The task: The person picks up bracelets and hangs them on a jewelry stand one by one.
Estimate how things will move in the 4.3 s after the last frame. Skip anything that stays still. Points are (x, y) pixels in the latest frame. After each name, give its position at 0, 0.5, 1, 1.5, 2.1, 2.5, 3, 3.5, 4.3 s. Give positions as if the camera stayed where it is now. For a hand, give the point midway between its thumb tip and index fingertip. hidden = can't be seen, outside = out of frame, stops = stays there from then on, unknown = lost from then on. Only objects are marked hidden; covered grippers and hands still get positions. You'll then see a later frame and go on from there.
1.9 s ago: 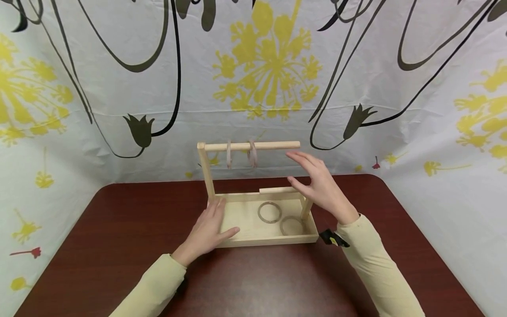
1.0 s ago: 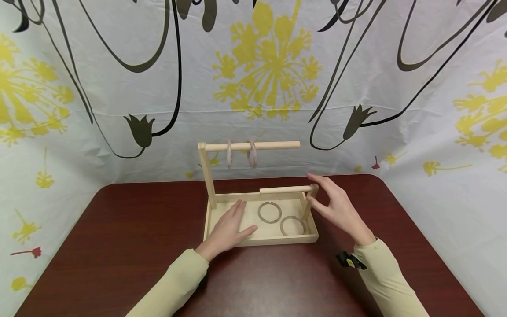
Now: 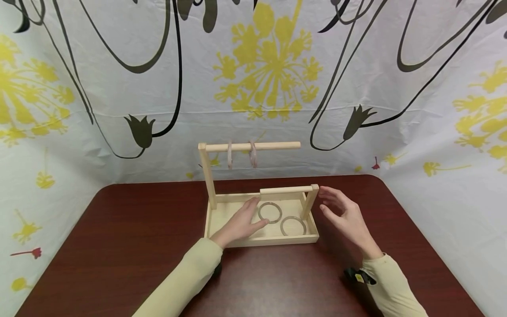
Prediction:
pale pink bead bracelet: (269, 212) (269, 212) (269, 212) (269, 212) (269, 215) (266, 218) (263, 221) (259, 218) (254, 212)
left hand: (268, 208) (269, 207) (275, 209) (280, 211) (276, 216) (272, 218) (269, 218) (265, 217) (260, 212)
right hand: (325, 198) (319, 209) (315, 217) (316, 215) (316, 218) (315, 219) stops

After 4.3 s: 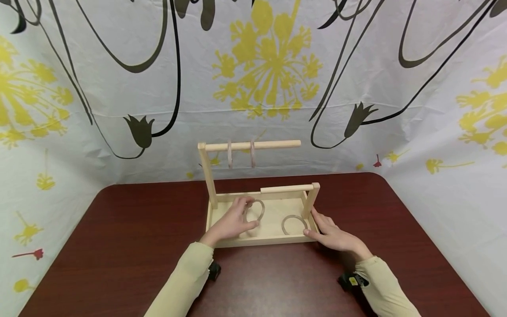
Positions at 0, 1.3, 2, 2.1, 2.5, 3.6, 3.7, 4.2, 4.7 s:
pale pink bead bracelet: (254, 211) (256, 198) (261, 196) (261, 196) (265, 195) (270, 193) (271, 193) (275, 193) (281, 194)
left hand: (261, 211) (261, 198) (266, 195) (267, 195) (270, 195) (277, 191) (278, 190) (282, 189) (287, 191)

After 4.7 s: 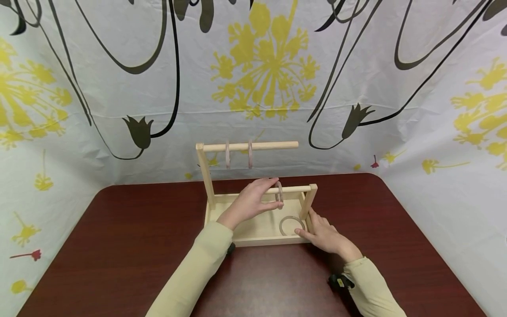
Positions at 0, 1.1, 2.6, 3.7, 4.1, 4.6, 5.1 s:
pale pink bead bracelet: (279, 195) (291, 195) stops
left hand: (286, 192) (298, 191) (290, 188) (271, 193) (271, 202) (282, 214) (288, 218)

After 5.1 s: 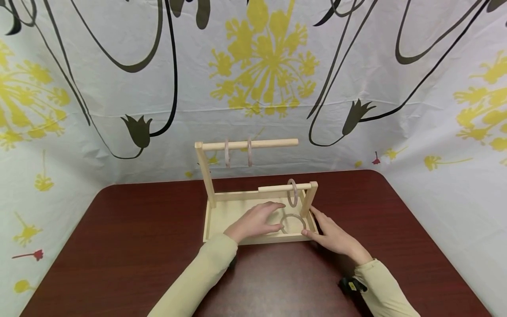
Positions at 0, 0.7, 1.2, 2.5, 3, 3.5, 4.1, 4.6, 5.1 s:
pale pink bead bracelet: (293, 225) (293, 225) (293, 225) (266, 223) (254, 221) (249, 222) (247, 222) (249, 217) (248, 212)
left hand: (289, 216) (293, 220) (299, 225) (271, 222) (259, 220) (255, 220) (256, 221) (257, 218) (256, 210)

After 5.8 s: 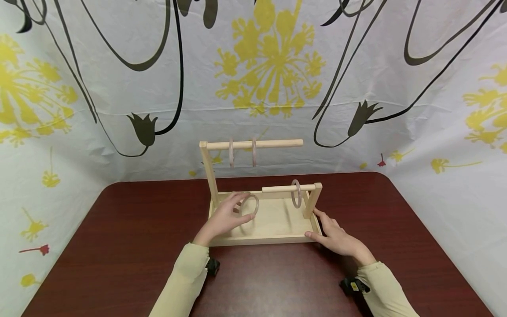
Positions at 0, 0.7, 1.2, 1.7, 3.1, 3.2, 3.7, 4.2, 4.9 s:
pale pink bead bracelet: (249, 206) (249, 201) (254, 196) (262, 195) (273, 193) (274, 192) (279, 192) stops
left hand: (257, 205) (255, 199) (260, 195) (269, 194) (280, 191) stops

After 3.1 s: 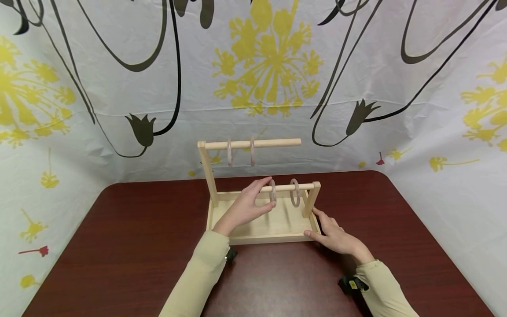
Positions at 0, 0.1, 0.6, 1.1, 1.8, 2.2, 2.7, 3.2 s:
left hand: (279, 190) (280, 190) (283, 189) (285, 189) (282, 189) (268, 193) (251, 203) (236, 211)

